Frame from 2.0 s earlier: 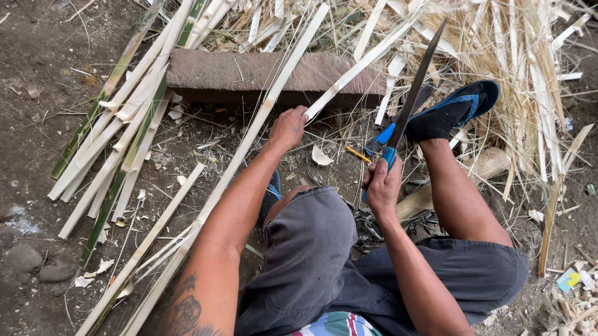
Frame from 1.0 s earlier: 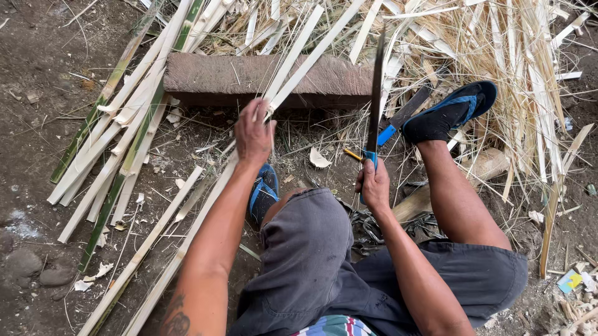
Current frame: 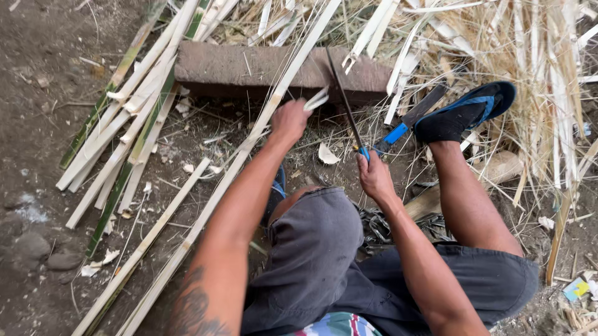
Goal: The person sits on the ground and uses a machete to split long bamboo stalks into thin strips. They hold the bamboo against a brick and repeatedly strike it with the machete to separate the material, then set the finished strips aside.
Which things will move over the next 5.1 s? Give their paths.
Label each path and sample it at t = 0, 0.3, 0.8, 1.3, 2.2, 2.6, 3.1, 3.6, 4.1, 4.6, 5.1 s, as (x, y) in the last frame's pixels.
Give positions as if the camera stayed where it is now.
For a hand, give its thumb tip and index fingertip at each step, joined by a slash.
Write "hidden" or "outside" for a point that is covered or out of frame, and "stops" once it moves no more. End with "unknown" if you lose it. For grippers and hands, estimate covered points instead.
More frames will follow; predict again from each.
machete with blue handle: (348, 112) (354, 117) (364, 136) (476, 83) (414, 56) (327, 93) (276, 149) (328, 84) (282, 123) (312, 92) (354, 68)
long green-backed bamboo strip: (243, 154) (313, 74) (352, 39) (263, 131) (250, 157) (245, 159) (251, 171) (240, 184) (241, 180) (236, 181) (228, 189)
left hand: (307, 113)/(301, 114) (296, 98)/(285, 97) (400, 85)/(401, 44) (261, 144)/(258, 132) (298, 122)/(298, 112) (252, 154)/(253, 146) (258, 160)/(257, 161) (244, 181)/(243, 172) (251, 163)/(252, 170) (247, 165)/(250, 175) (244, 179)/(238, 165)
right hand: (358, 154)/(365, 161) (360, 162)/(363, 172) (363, 176)/(366, 175) (453, 80)/(451, 88) (419, 101)/(414, 109) (346, 135)/(361, 134) (318, 148)/(337, 147) (361, 119)/(371, 119) (308, 160)/(328, 158) (343, 132)/(356, 131) (362, 105)/(380, 110)

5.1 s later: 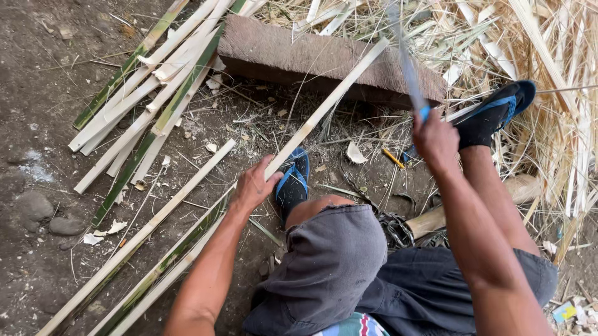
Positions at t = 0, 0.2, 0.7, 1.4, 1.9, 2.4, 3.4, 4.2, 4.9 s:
machete with blue handle: (410, 75) (304, 150) (434, 64) (397, 77) (350, 102) (319, 131) (386, 111) (389, 161) (389, 161)
long green-backed bamboo strip: (262, 177) (262, 175) (260, 176) (258, 168) (257, 168) (258, 176) (258, 163) (233, 212) (202, 252)
left hand: (280, 170)/(273, 154) (282, 157)/(276, 155) (272, 167)/(267, 167) (276, 156)/(272, 159) (272, 156)/(267, 156) (273, 163)/(271, 158) (290, 144)/(278, 124) (214, 204)/(218, 191) (392, 209)/(384, 161)
right hand: (412, 113)/(427, 121) (347, 170)/(365, 168) (430, 104)/(450, 115) (412, 121)/(427, 124) (382, 144)/(392, 147) (364, 163)/(372, 162) (372, 161)/(383, 162) (283, 225)/(274, 197) (419, 140)/(414, 106)

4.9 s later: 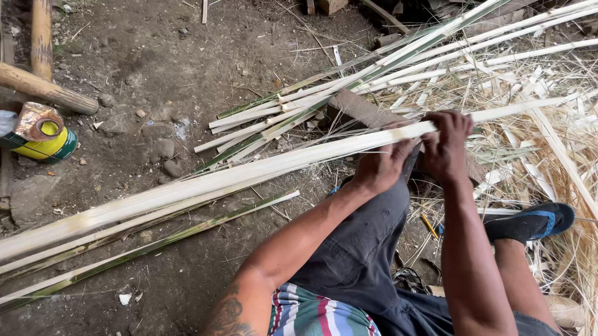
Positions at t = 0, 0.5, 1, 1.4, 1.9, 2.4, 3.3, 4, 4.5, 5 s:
long green-backed bamboo strip: (280, 164) (302, 120) (351, 49) (388, 44) (342, 59) (341, 140) (333, 119) (416, 64) (578, 178) (534, 241)
left hand: (407, 144)/(407, 127) (504, 142)/(488, 119) (581, 172)/(560, 143) (580, 122)/(582, 113) (548, 126)/(546, 126) (516, 142)/(517, 139) (522, 197)/(528, 166) (494, 113)/(477, 93) (586, 117)/(571, 99) (518, 296)/(514, 296)
right hand: (430, 127)/(430, 117) (520, 141)/(519, 133) (578, 171)/(573, 169) (554, 158)/outside (508, 180)/(543, 170) (559, 199)/outside (540, 147)/(526, 145) (543, 183)/outside (564, 264)/(567, 275) (534, 230)/(567, 231)

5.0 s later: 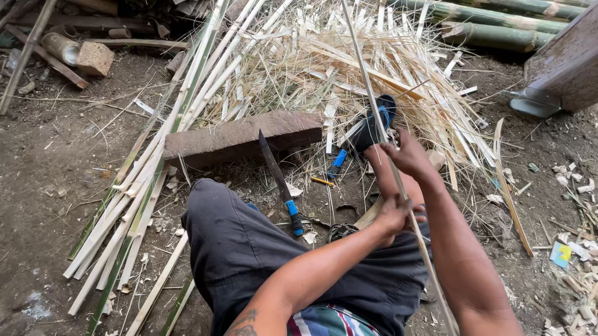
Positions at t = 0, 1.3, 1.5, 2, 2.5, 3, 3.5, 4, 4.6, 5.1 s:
machete with blue handle: (279, 182) (279, 182) (279, 182) (276, 168) (248, 151) (217, 199) (231, 202) (228, 206) (311, 117) (262, 150)
long green-backed bamboo strip: (388, 149) (255, 120) (266, 123) (250, 155) (248, 150) (250, 162) (247, 165) (249, 171) (246, 179) (248, 181)
left hand: (409, 198)/(409, 197) (228, 211)/(229, 208) (234, 211)/(236, 217) (218, 224)/(221, 224) (217, 232)/(220, 236) (227, 221)/(231, 233) (224, 228)/(222, 234) (227, 220)/(225, 226) (227, 238)/(222, 240) (231, 231)/(229, 237)
right hand: (380, 144)/(399, 126) (252, 158)/(253, 162) (269, 174)/(270, 177) (296, 205)/(304, 202) (284, 173)/(294, 166) (273, 206)/(291, 203) (293, 208)/(305, 202) (287, 206)/(303, 202) (336, 133)/(353, 139) (308, 165)/(324, 163)

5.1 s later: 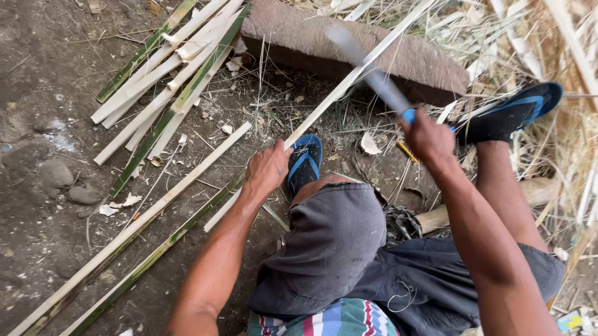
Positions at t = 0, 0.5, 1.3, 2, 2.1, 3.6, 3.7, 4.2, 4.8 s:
machete with blue handle: (378, 82) (399, 80) (400, 87) (337, 106) (412, 64) (326, 121) (331, 120) (392, 79) (480, 39)
long green-backed bamboo strip: (327, 103) (321, 109) (313, 116) (304, 121) (303, 131) (299, 136) (289, 139) (290, 138) (291, 133)
left hand: (285, 151)/(278, 153) (277, 157)/(272, 160) (277, 158)/(275, 171) (290, 143)/(289, 142) (270, 169)/(266, 176) (288, 150)/(284, 153) (271, 159)/(270, 157) (279, 150)/(273, 158) (275, 154)/(263, 167)
right hand: (405, 121)/(421, 128) (418, 110)/(438, 111) (408, 120)/(424, 121) (387, 133)/(402, 139) (416, 109)/(433, 119) (382, 147)/(393, 148) (391, 150)/(394, 146) (395, 129)/(409, 132) (468, 65)/(450, 73)

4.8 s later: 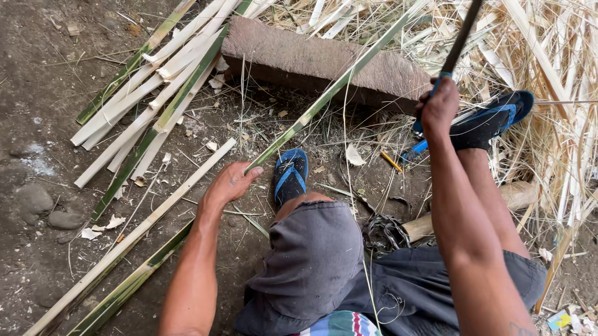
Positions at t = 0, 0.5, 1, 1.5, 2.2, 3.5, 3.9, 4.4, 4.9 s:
machete with blue handle: (455, 51) (369, 95) (334, 119) (308, 154) (431, 74) (327, 125) (356, 112) (386, 92) (387, 85)
long green-backed bamboo strip: (276, 147) (280, 153) (278, 155) (275, 160) (266, 167) (277, 160) (269, 167) (275, 157) (266, 179)
left hand: (260, 169)/(249, 182) (281, 161)/(274, 160) (278, 160)/(271, 165) (278, 164)/(274, 171) (256, 182)/(253, 187) (278, 162)/(275, 150) (264, 171)/(263, 160) (296, 145)/(290, 118) (263, 185)/(259, 188)
right hand: (446, 75)/(430, 83) (378, 140)/(385, 141) (357, 167)/(374, 173) (357, 177)/(368, 178) (432, 111)/(447, 124) (351, 171)/(366, 172) (377, 155)/(390, 159) (398, 133)/(412, 143) (402, 125)/(419, 133)

